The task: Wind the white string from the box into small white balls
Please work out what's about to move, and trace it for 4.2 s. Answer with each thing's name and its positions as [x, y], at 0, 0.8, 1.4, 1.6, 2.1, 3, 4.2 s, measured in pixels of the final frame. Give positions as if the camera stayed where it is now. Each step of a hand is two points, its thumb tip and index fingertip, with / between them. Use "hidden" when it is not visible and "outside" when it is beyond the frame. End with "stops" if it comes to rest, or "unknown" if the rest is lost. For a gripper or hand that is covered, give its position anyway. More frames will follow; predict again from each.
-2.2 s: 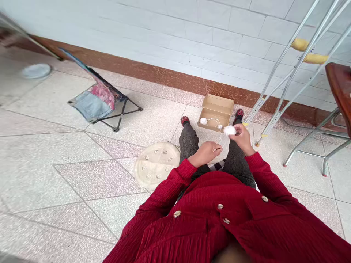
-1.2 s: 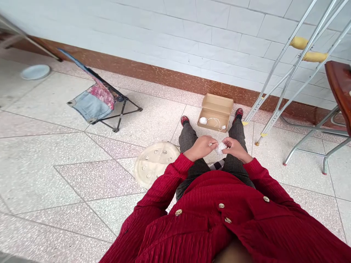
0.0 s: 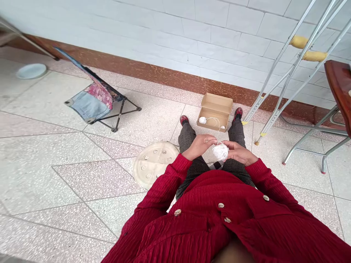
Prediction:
white ball of string: [220, 152] [218, 152] [230, 132] [219, 152] [222, 143] [221, 152] [228, 125]
left hand: [218, 141]/[217, 146] [217, 144]/[215, 150] [221, 150]/[217, 157] [218, 145]/[216, 151] [218, 142]/[216, 150] [217, 142]/[216, 147] [222, 146]/[219, 154]
right hand: [224, 156]/[217, 146] [221, 155]/[220, 149] [229, 138]/[233, 132] [222, 156]/[221, 149] [225, 146]/[223, 141] [224, 154]/[218, 146] [229, 129]/[233, 123]

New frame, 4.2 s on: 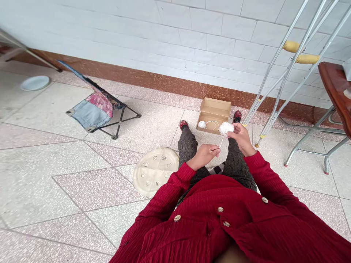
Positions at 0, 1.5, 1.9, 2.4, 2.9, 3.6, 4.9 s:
white ball of string: [227, 129] [218, 147] [226, 128] [220, 152] [234, 129] [227, 131] [223, 142]
left hand: [221, 150]/[218, 158] [217, 136]/[218, 139] [219, 149]/[215, 157] [217, 142]/[218, 146] [221, 153]/[216, 159] [221, 152]/[217, 160] [218, 150]/[216, 155]
right hand: [227, 133]/[231, 127] [221, 152]/[217, 141] [225, 133]/[230, 125] [223, 157]/[219, 147] [232, 135]/[237, 127] [227, 135]/[227, 124] [221, 146]/[224, 139]

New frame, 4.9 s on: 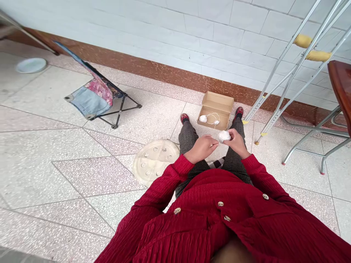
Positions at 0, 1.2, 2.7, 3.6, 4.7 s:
white ball of string: [224, 137] [219, 146] [234, 126] [231, 124] [221, 144]
left hand: [219, 144]/[217, 149] [216, 137]/[215, 143] [222, 151]/[218, 158] [220, 148]/[217, 155] [218, 142]/[218, 145]
right hand: [222, 141]/[225, 134] [222, 152]/[219, 141] [231, 127]/[237, 124] [229, 127]/[235, 122] [221, 148]/[222, 140]

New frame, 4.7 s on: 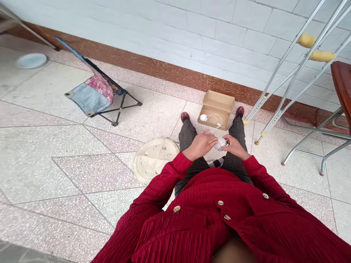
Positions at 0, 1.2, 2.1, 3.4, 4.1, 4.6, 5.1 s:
white ball of string: [221, 144] [235, 129] [233, 126] [221, 144] [225, 137] [224, 138] [218, 145]
left hand: [218, 142]/[218, 145] [220, 145]/[219, 151] [223, 151]/[218, 158] [219, 134]/[215, 140] [221, 144]/[219, 149] [218, 141]/[217, 148] [217, 138]/[217, 142]
right hand: [221, 148]/[222, 140] [238, 132]/[234, 125] [231, 131]/[237, 124] [223, 151]/[221, 141] [222, 142]/[225, 133] [229, 140]/[227, 132] [218, 150]/[218, 140]

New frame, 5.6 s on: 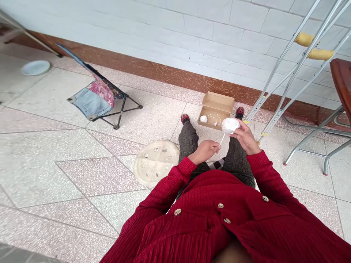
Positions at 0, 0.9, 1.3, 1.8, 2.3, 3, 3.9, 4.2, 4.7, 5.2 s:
white ball of string: [230, 126] [230, 128] [221, 144] [219, 146] [227, 130] [223, 142] [220, 145] [226, 127] [217, 148] [225, 136]
left hand: [221, 147]/[218, 154] [223, 150]/[218, 157] [215, 135]/[214, 141] [217, 143]/[216, 146] [217, 142]/[215, 149] [217, 138]/[215, 145] [216, 137]/[216, 142] [217, 147]/[215, 153] [216, 139]/[214, 143] [218, 147]/[215, 151]
right hand: [232, 130]/[232, 120] [228, 134]/[233, 126] [225, 151]/[221, 138] [220, 148]/[220, 141] [230, 134]/[228, 125] [226, 144]/[223, 135] [223, 151]/[220, 139] [224, 132]/[227, 124] [221, 151]/[218, 145] [223, 141]/[226, 132]

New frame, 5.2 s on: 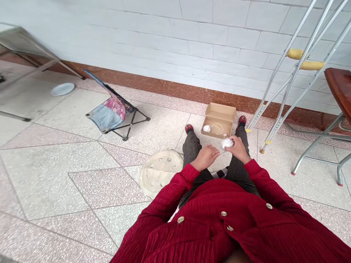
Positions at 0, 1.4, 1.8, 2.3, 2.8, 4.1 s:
white ball of string: [228, 143] [220, 153] [231, 136] [221, 153] [227, 138] [221, 156]
left hand: [220, 154]/[218, 159] [219, 145]/[219, 150] [222, 159]/[217, 166] [219, 143]/[216, 148] [222, 156]/[218, 163] [218, 145]/[216, 150]
right hand: [226, 148]/[228, 140] [223, 160]/[221, 144] [229, 141]/[231, 133] [223, 156]/[221, 147] [225, 141]/[228, 135] [225, 157]/[221, 151]

